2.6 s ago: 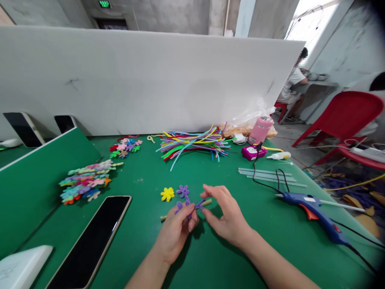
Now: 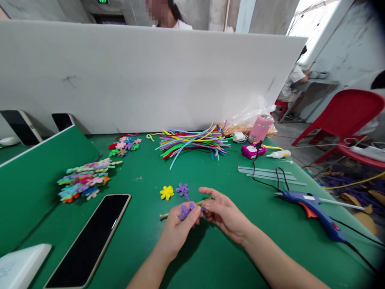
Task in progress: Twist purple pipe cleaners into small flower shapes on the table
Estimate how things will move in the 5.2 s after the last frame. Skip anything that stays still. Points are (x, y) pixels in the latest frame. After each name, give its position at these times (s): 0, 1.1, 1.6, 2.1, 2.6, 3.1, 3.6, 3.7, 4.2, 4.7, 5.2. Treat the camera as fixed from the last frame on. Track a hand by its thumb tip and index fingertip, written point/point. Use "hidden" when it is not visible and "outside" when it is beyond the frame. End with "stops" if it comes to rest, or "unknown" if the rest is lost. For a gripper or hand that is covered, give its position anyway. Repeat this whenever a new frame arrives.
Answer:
purple pipe cleaner flower: (186, 210) (183, 207) (185, 209) (179, 203) (181, 204) (181, 206) (183, 210) (184, 211) (178, 203) (180, 205) (183, 205)
left hand: (200, 207)/(199, 220) (197, 204)/(195, 214) (199, 206)/(196, 219) (194, 201)/(190, 210) (195, 202)/(192, 214) (197, 204)/(191, 218) (199, 205)/(196, 219) (200, 207)/(198, 221) (195, 201)/(190, 212) (196, 202)/(192, 214) (197, 202)/(195, 212)
right hand: (203, 203)/(200, 191) (203, 207)/(202, 184) (202, 206)/(200, 192) (204, 209)/(203, 184) (201, 215)/(199, 190) (201, 216)/(198, 192) (202, 204)/(202, 190) (202, 206)/(201, 194) (205, 201)/(207, 183) (203, 206)/(206, 185) (203, 205)/(204, 183)

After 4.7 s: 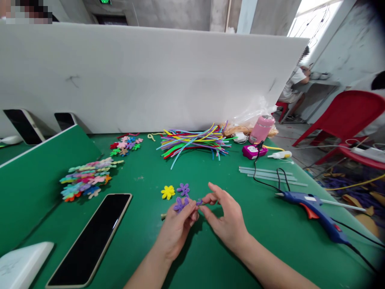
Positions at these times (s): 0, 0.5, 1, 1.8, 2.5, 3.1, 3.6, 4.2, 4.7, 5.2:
purple pipe cleaner flower: (182, 204) (185, 204) (188, 198) (184, 194) (183, 202) (185, 205) stops
left hand: (198, 202)/(194, 214) (198, 201)/(197, 211) (196, 202)/(197, 204) (196, 199)/(198, 201) (199, 203)/(196, 212) (202, 208)/(198, 220) (201, 203)/(202, 210) (199, 202)/(197, 211) stops
right hand: (205, 205)/(208, 185) (205, 205)/(206, 183) (202, 205)/(205, 188) (207, 197)/(208, 186) (207, 207)/(204, 188) (203, 207)/(203, 186) (208, 198)/(210, 182) (205, 207)/(207, 185) stops

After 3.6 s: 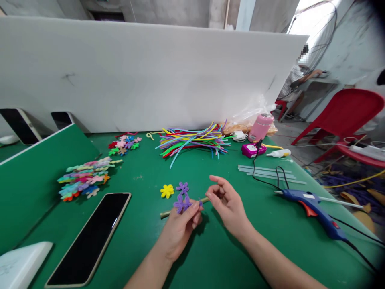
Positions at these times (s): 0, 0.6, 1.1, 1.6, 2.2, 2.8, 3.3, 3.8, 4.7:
purple pipe cleaner flower: (182, 204) (182, 203) (181, 205) (182, 206) (182, 204) (184, 206) (185, 206) (184, 207) (188, 209)
left hand: (200, 202)/(201, 209) (198, 201)/(196, 210) (199, 204)/(197, 210) (199, 204)/(197, 210) (199, 202)/(196, 210) (199, 205)/(195, 215) (200, 204)/(197, 213) (199, 204)/(195, 213) (201, 207)/(199, 217)
right hand: (207, 196)/(208, 181) (204, 206)/(206, 184) (204, 207)/(203, 187) (205, 207)/(203, 184) (205, 205)/(204, 185) (205, 207)/(201, 183) (204, 205)/(200, 186) (202, 206)/(201, 186) (206, 208)/(199, 193)

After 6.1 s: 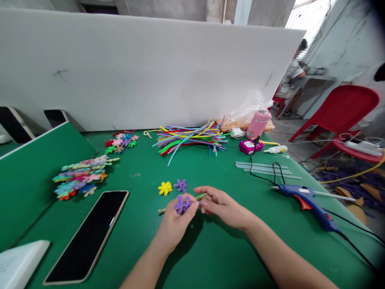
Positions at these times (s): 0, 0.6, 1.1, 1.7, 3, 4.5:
purple pipe cleaner flower: (183, 205) (178, 200) (178, 200) (179, 201) (179, 202) (198, 193)
left hand: (198, 201)/(195, 211) (194, 197)/(187, 210) (194, 199)/(190, 208) (195, 200)/(192, 208) stops
right hand: (200, 203)/(193, 194) (200, 204)/(194, 192) (201, 204)/(194, 190) (203, 203)/(194, 186) (201, 197)/(199, 182) (195, 207)/(195, 214)

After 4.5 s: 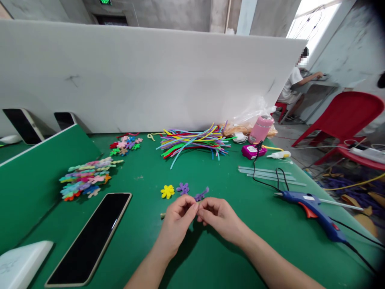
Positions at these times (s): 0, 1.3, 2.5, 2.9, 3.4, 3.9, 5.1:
purple pipe cleaner flower: (201, 197) (208, 176) (213, 192) (212, 192) (209, 194) (213, 191) (213, 191)
left hand: (198, 205)/(197, 211) (206, 213)/(210, 218) (210, 217)/(215, 222) (208, 216)/(213, 218) (207, 216)/(213, 226) (209, 211)/(212, 221) (211, 210)/(213, 214)
right hand: (198, 212)/(198, 218) (207, 182)/(204, 180) (209, 198)/(211, 196) (209, 200)/(210, 198) (207, 201)/(209, 201) (211, 197)/(212, 198) (210, 197)/(213, 199)

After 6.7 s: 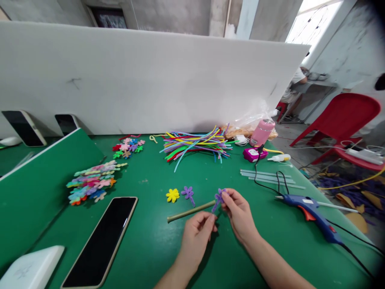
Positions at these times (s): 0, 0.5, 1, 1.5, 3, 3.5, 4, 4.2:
purple pipe cleaner flower: (220, 197) (200, 187) (195, 188) (195, 189) (195, 189) (195, 189) (195, 189) hidden
left hand: (215, 216)/(218, 222) (219, 233)/(217, 212) (213, 227)/(215, 210) (212, 227)/(213, 207) (215, 225)/(213, 210) (213, 228)/(214, 210) (208, 220)/(212, 205) (214, 193)/(216, 178)
right hand: (223, 193)/(222, 194) (201, 183)/(198, 182) (198, 184)/(194, 184) (201, 180)/(197, 178) (202, 151)/(200, 151) (201, 137)/(198, 131) (203, 145)/(202, 142) (204, 148)/(201, 145)

